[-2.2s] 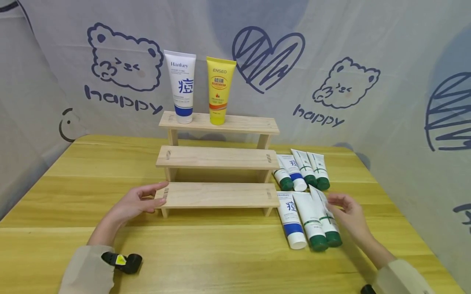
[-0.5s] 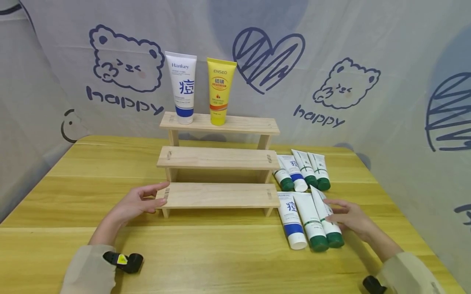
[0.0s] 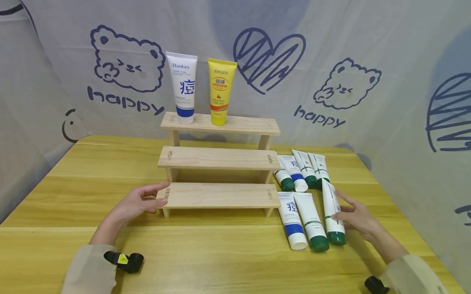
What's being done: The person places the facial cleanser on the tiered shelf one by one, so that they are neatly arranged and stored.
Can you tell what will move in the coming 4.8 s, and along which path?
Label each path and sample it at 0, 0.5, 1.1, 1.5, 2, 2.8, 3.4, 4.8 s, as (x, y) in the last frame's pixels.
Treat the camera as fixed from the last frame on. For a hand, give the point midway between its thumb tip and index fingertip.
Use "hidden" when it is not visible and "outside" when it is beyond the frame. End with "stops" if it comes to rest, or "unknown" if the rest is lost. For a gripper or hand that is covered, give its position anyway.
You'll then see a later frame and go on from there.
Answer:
white tube with green cap: (333, 212) (337, 209) (342, 201) (338, 194) (330, 185) (313, 168) (301, 157) (284, 107)
right hand: (326, 201) (329, 195) (334, 186) (331, 180) (328, 169) (313, 156) (302, 143) (287, 103)

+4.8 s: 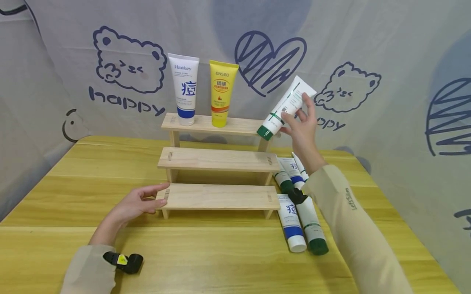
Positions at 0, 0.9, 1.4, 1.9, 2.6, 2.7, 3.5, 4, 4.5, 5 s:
white tube with green cap: (285, 109) (276, 99) (268, 94) (260, 94) stops
right hand: (288, 106) (276, 97) (267, 93) (259, 92) (258, 96) (258, 97) (269, 115) (270, 126) (282, 141) (296, 152)

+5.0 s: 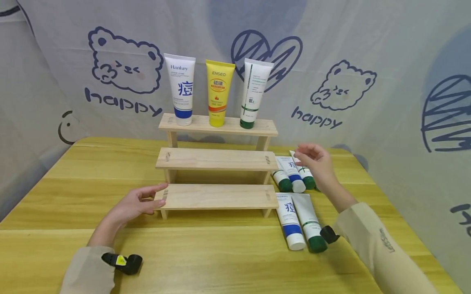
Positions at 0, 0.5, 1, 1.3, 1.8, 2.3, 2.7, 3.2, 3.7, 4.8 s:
white tube with green cap: (309, 221) (309, 221) (309, 221) (309, 221) (309, 221) (309, 222) (309, 221) (312, 222) (318, 216) (321, 195)
right hand: (293, 151) (303, 170) (312, 185) (308, 194) (305, 204) (301, 205) (298, 206) (301, 206) (306, 200) (313, 178)

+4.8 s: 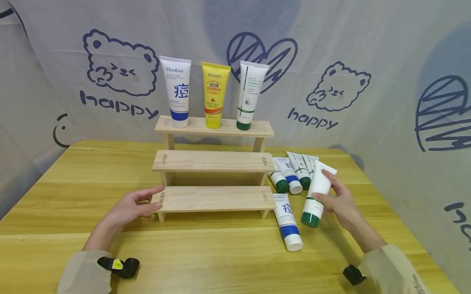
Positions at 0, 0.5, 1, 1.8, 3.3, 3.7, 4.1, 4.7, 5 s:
white tube with green cap: (317, 195) (312, 186) (302, 182) (280, 174) (225, 160) (210, 149) (201, 140) (192, 131) (185, 130)
right hand: (310, 179) (309, 172) (301, 167) (279, 162) (227, 148) (212, 139) (203, 133) (191, 127) (185, 126)

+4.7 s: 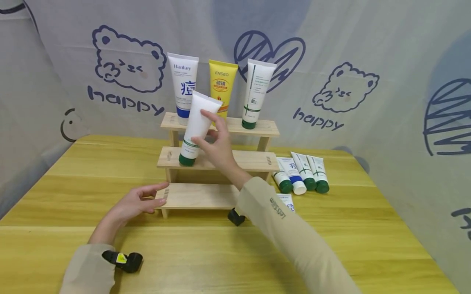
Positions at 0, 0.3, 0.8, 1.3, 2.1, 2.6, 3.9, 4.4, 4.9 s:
white tube with green cap: (197, 129) (191, 128) (183, 129) stops
right hand: (197, 125) (190, 123) (182, 126) (186, 137) (225, 152) (240, 160) (283, 189) (287, 201) (281, 203)

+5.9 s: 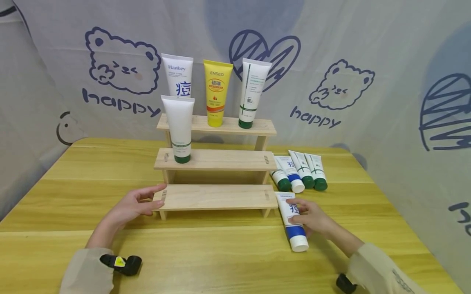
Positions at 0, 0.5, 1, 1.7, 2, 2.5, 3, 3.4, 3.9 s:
white and blue Hankey tube: (292, 221) (299, 216) (303, 201) (296, 178) (286, 172) (272, 160) (256, 148) (248, 138) (236, 129)
right hand: (282, 207) (289, 201) (294, 189) (290, 169) (283, 165) (271, 152) (255, 142) (247, 135) (234, 126)

